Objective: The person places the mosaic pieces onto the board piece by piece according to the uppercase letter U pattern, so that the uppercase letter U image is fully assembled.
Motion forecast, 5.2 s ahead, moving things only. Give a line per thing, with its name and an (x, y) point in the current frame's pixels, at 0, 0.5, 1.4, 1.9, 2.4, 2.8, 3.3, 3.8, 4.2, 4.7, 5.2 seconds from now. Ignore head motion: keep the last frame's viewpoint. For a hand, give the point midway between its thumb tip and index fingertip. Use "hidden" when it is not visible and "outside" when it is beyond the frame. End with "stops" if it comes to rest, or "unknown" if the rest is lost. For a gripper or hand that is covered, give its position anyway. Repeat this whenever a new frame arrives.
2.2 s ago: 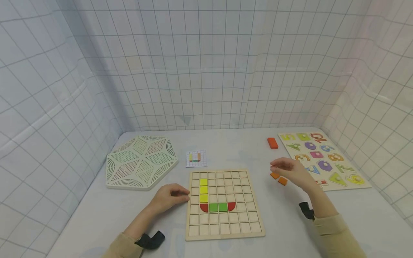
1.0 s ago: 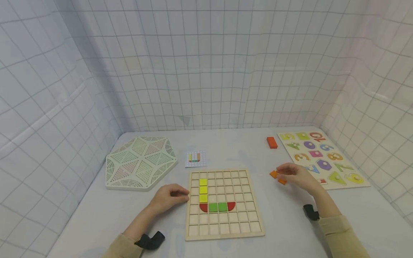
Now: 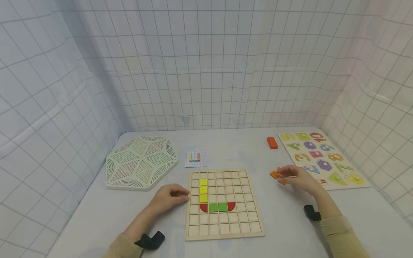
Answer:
orange square mosaic tile: (282, 181) (282, 181) (282, 180) (283, 182) (283, 183) (283, 183) (282, 183) (274, 175) (257, 173) (240, 178) (234, 186)
right hand: (272, 176) (272, 175) (271, 179) (272, 181) (274, 183) (273, 184) (273, 183) (265, 177) (249, 174) (232, 178) (226, 186)

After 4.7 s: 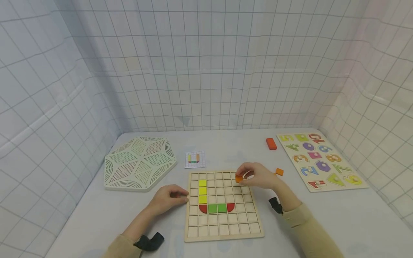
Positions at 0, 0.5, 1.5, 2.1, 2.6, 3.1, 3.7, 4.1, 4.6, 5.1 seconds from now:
orange square mosaic tile: (239, 179) (233, 186) (231, 195) (232, 195) (232, 195) (232, 196) stops
right hand: (232, 179) (225, 187) (223, 197) (224, 197) (224, 197) (225, 197) (224, 197) (223, 198) (223, 197) (230, 183)

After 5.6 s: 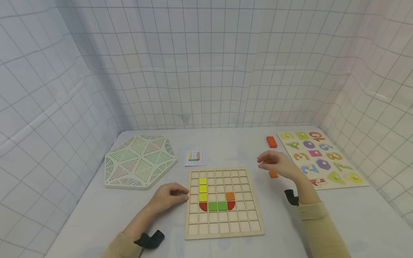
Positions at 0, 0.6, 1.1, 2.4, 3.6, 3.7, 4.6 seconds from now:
right hand: (252, 163) (263, 157) (266, 159) (267, 164) (267, 167) stops

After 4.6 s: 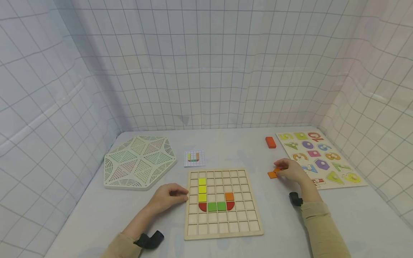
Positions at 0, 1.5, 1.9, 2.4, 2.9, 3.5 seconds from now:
orange square mosaic tile: (277, 170) (270, 165) (255, 164) (240, 171) (234, 178) (230, 182)
right hand: (269, 169) (262, 165) (250, 166) (236, 173) (227, 179) (223, 183)

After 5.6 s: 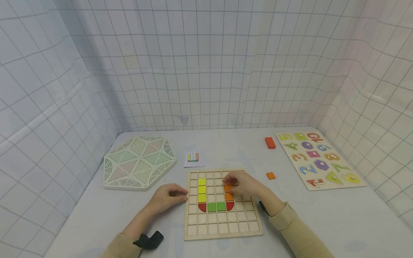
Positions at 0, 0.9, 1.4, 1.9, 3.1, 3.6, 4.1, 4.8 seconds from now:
right hand: (219, 186) (219, 187) (219, 186) (231, 173) (255, 164) (256, 164) stops

